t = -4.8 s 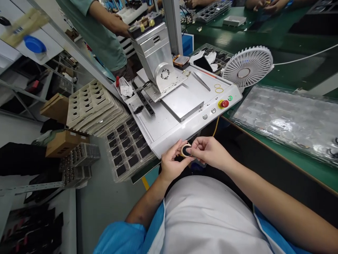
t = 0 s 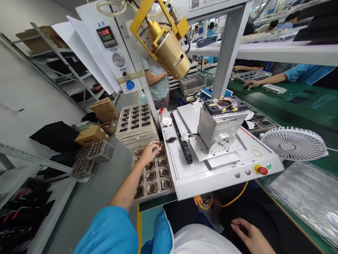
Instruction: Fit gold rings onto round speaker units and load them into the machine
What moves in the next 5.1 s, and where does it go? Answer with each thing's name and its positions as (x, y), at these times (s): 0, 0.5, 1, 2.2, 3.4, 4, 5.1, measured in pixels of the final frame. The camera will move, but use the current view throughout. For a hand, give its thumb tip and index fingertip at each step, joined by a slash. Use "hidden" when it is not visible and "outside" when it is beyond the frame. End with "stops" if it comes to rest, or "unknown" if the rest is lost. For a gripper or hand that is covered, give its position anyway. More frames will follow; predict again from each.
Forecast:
gold ring: (224, 104) (224, 102) (224, 97) (264, 186) (233, 201) (241, 212) (229, 211)
gold ring: (159, 145) (178, 138) (201, 99) (223, 91) stops
black round speaker unit: hidden hidden hidden hidden outside outside (236, 188)
left hand: (160, 147)/(160, 150) (180, 146)/(174, 147) (203, 109)/(200, 111) (221, 151)/(220, 127) (236, 204)/(232, 190) (246, 220)/(243, 204) (229, 221)/(227, 184)
right hand: (230, 222)/(230, 227) (234, 112)/(228, 107) (226, 98)/(225, 92) (256, 185)/(264, 167) outside outside (243, 192)/(235, 191)

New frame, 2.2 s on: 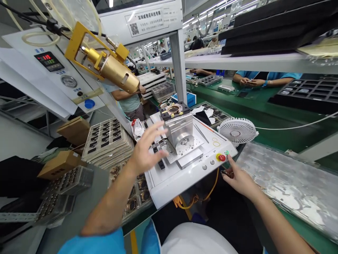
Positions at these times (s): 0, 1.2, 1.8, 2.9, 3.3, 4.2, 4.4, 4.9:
gold ring: (229, 173) (203, 195) (209, 204) (197, 207) (192, 198) (200, 208) (204, 210) (200, 209)
black round speaker unit: hidden (314, 198) (299, 195) (200, 183) (196, 175) (195, 179) (202, 177) (203, 183)
left hand: (171, 154)/(171, 133) (204, 197)/(203, 185) (212, 209)/(213, 194) (194, 216)/(196, 180) (189, 205)/(192, 174) (208, 224)/(194, 181) (213, 227)/(204, 187) (207, 226)/(204, 193)
right hand: (223, 173)/(226, 156) (297, 198)/(295, 194) (300, 198)/(299, 203) (205, 184)/(200, 186) (196, 171)/(198, 175) (197, 177)/(196, 175) (201, 178)/(197, 177) (200, 184)/(199, 184)

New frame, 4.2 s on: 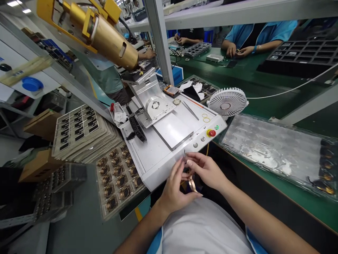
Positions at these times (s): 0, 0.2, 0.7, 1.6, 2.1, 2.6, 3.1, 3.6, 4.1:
gold ring: (192, 184) (196, 185) (192, 185) (185, 177) (187, 179) (186, 178) (186, 179) (179, 173) (182, 169)
black round speaker unit: (186, 159) (192, 156) (194, 162) (187, 176) (187, 179) (186, 178) (186, 178) (180, 173) (182, 169)
left hand: (200, 197)/(185, 161) (205, 199)/(195, 165) (200, 198)/(195, 170) (189, 191)/(182, 168) (189, 192)/(182, 170) (189, 191)/(182, 170) (190, 189)/(182, 170) (186, 182)/(178, 163) (189, 178)/(178, 157)
right hand: (187, 158)/(186, 155) (191, 157)/(187, 156) (191, 164)/(190, 163) (184, 180)/(194, 174) (186, 181)/(192, 171) (180, 181)/(190, 176) (181, 178)/(192, 180) (186, 127)/(196, 132) (181, 171)/(190, 174)

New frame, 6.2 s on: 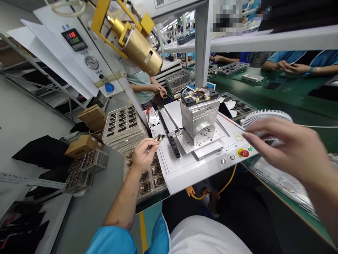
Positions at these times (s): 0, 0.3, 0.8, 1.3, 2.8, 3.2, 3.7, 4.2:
gold ring: (199, 95) (198, 95) (227, 90) (253, 165) (223, 197) (223, 196) (221, 200) (212, 197)
gold ring: (159, 139) (164, 132) (198, 94) (195, 95) (184, 82) stops
black round speaker unit: hidden hidden hidden hidden hidden outside (234, 183) (218, 173)
left hand: (157, 146)/(157, 146) (166, 135)/(162, 139) (194, 95)/(197, 97) (204, 115)/(203, 97) (222, 201)/(222, 187) (224, 203)/(222, 188) (217, 209)/(227, 181) (208, 206)/(210, 169)
right hand: (246, 135)/(247, 136) (195, 96)/(195, 92) (231, 102)/(231, 94) (251, 165)/(251, 154) unknown

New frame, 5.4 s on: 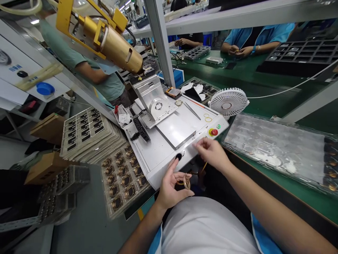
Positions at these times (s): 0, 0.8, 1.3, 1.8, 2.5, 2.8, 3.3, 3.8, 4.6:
gold ring: (186, 183) (197, 184) (186, 172) (187, 176) (188, 176) (188, 177) (178, 169) (182, 169) (183, 166)
black round speaker unit: (178, 157) (195, 160) (195, 165) (189, 174) (189, 175) (188, 176) (178, 168) (182, 168) (183, 166)
left hand: (194, 194)/(179, 158) (203, 197)/(195, 170) (188, 182)/(185, 166) (194, 189)/(183, 168) (195, 191)/(182, 168) (194, 190)/(183, 171) (181, 175)/(177, 163) (191, 178)/(177, 158) (191, 174)/(179, 157)
right hand: (189, 143)/(195, 147) (191, 161)/(193, 159) (192, 166)/(197, 168) (186, 178)/(194, 171) (185, 178)/(193, 169) (183, 178)/(194, 177) (184, 146)/(193, 147) (191, 126)/(199, 131) (181, 166)/(191, 171)

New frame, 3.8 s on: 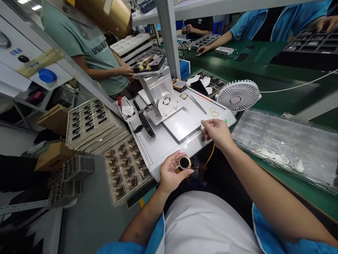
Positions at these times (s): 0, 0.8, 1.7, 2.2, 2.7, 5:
left hand: (193, 173)/(180, 152) (193, 168)/(182, 151) (208, 179)/(206, 174) (208, 195)/(209, 191) (204, 182)/(200, 180) (205, 181)/(199, 179)
right hand: (196, 120)/(203, 125) (184, 160)/(194, 165) unknown

